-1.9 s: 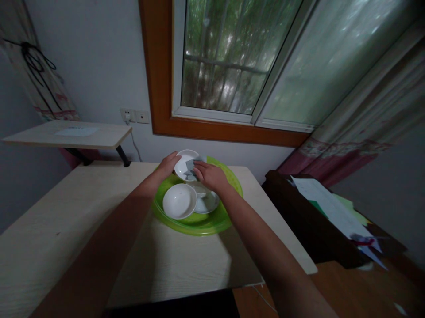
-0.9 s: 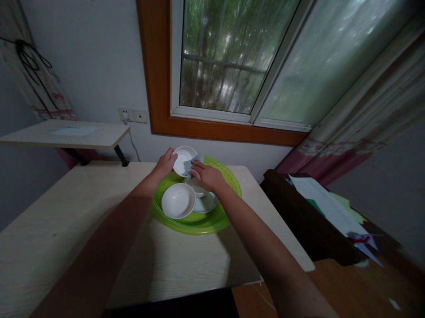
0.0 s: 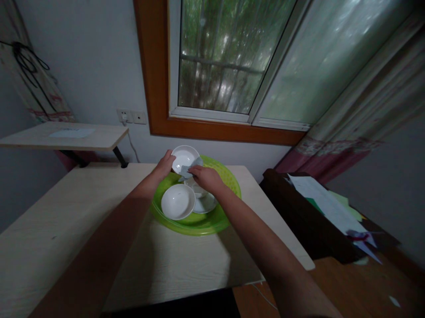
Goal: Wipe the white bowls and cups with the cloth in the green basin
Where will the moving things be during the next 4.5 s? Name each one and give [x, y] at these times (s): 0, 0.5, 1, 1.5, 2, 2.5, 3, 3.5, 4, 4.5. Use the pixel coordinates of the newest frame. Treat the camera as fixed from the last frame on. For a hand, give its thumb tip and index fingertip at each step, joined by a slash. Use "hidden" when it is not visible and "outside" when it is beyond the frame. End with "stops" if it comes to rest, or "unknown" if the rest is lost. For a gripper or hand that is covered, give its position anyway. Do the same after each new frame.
gray-blue cloth: [191, 169] [195, 164] [188, 169] [182, 173] [184, 167] [180, 172] [181, 169] [180, 169] [180, 170] [188, 166]
right hand: [194, 176]/[188, 172] [197, 171]/[192, 169] [186, 178]/[186, 173] [180, 183]/[179, 176] [180, 178]/[183, 165] [179, 181]/[181, 176] [179, 180]/[181, 167] [182, 177]/[188, 173] [182, 181]/[181, 173] [191, 174]/[191, 174]

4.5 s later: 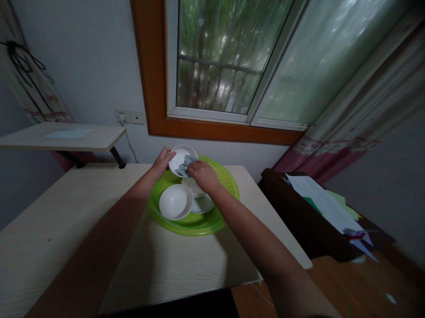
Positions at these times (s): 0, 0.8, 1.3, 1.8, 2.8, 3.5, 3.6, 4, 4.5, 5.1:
white bowl with flower pattern: [183, 161] [184, 158] [179, 155] [180, 155] [182, 156] [186, 164] [187, 165] [189, 165] [185, 163] [185, 169]
gray-blue cloth: [186, 166] [178, 172] [189, 162] [206, 163] [200, 161] [204, 167] [204, 168] [204, 165] [198, 165] [203, 175]
left hand: [175, 153]/[173, 153] [175, 153]/[174, 152] [170, 149]/[168, 150] [170, 148]/[168, 149] [171, 151]/[171, 150] [175, 158]/[179, 153] [175, 158]/[180, 153] [177, 161]/[184, 154] [177, 164]/[182, 155] [182, 165]/[185, 156]
right hand: [189, 174]/[189, 174] [178, 183]/[175, 173] [199, 169]/[192, 162] [210, 161]/[207, 157] [203, 159]/[195, 154] [194, 166]/[193, 162] [193, 168]/[193, 161] [195, 174]/[195, 157] [189, 175]/[191, 156] [195, 163]/[191, 159]

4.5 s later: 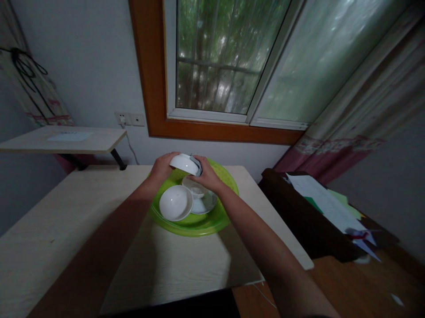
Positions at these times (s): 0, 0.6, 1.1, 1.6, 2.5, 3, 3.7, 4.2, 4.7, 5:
gray-blue cloth: [198, 166] [202, 176] [207, 166] [208, 167] [208, 167] [209, 167] [208, 175] [214, 171] [190, 162] [198, 164]
left hand: [177, 165]/[182, 156] [181, 166]/[185, 157] [180, 163]/[184, 152] [185, 163]/[185, 155] [185, 175]/[177, 158] [185, 176]/[179, 160] [187, 178]/[184, 161] [187, 179]/[184, 161] [181, 178]/[183, 161] [183, 175]/[178, 160]
right hand: [189, 176]/[191, 157] [194, 164]/[191, 160] [201, 160]/[201, 151] unknown

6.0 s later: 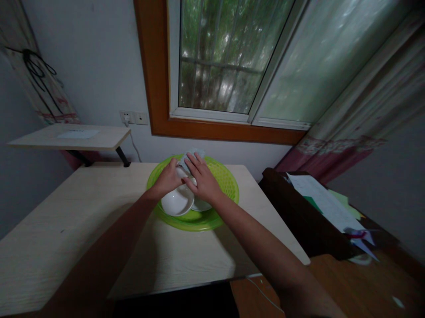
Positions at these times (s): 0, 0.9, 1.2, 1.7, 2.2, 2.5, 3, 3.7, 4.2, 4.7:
gray-blue cloth: [191, 159] [203, 163] [201, 163] [191, 160] [199, 162] [191, 159] [200, 160] [197, 162] [193, 163] [200, 164]
left hand: [185, 177]/[180, 167] [187, 175]/[182, 158] [185, 175]/[182, 160] [183, 176]/[183, 162] [185, 176]/[180, 164] stops
right hand: [184, 179]/[183, 159] [192, 172]/[200, 154] [193, 172]/[198, 154] [188, 176]/[185, 160] [197, 168]/[196, 156] [184, 181]/[178, 167] [200, 165]/[198, 156] [197, 167]/[194, 156] [192, 173]/[188, 161] [199, 166]/[196, 155]

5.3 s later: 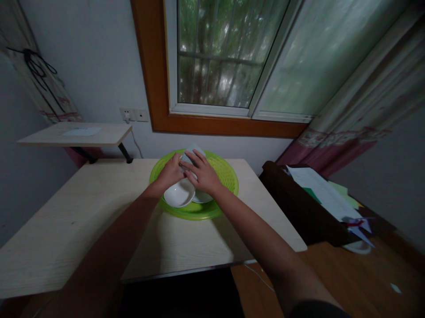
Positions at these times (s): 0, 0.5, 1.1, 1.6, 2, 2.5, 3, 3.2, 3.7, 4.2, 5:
gray-blue cloth: [191, 155] [201, 162] [200, 156] [193, 156] [202, 157] [208, 157] [205, 157] [200, 159] [199, 154] [199, 154] [201, 160]
left hand: [187, 172]/[183, 162] [186, 170]/[180, 158] [187, 168]/[178, 157] [187, 171]/[181, 159] [188, 172]/[182, 160] [188, 169]/[179, 157] [187, 169]/[184, 154] [186, 169]/[184, 154] [185, 169]/[184, 156] [187, 168]/[183, 156] [186, 164]/[177, 152]
right hand: [187, 173]/[180, 163] [202, 158]/[198, 151] [200, 162]/[195, 159] [192, 167]/[187, 162] [198, 160]/[196, 151] [194, 165]/[203, 149] [193, 167]/[202, 148] [192, 168]/[196, 149] [195, 163]/[192, 151] [200, 159]/[196, 149] [202, 160]/[198, 152]

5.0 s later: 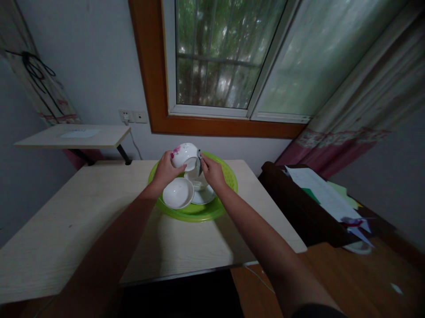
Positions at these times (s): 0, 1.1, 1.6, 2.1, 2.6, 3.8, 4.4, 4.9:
gray-blue cloth: [200, 162] [202, 160] [203, 158] [192, 157] [202, 164] [199, 156] [201, 156] [197, 155]
left hand: [185, 165]/[176, 154] [185, 165]/[177, 153] [187, 168]/[182, 151] [184, 171]/[186, 155] [183, 169]/[181, 154] [186, 170]/[179, 159] [185, 173]/[184, 161] [186, 173]/[185, 164]
right hand: [201, 161]/[197, 153] [194, 164]/[198, 151] [194, 165]/[201, 148] [188, 173]/[184, 156] [201, 159]/[198, 153] [197, 162]/[197, 150] [198, 161]/[196, 150] [192, 168]/[186, 157]

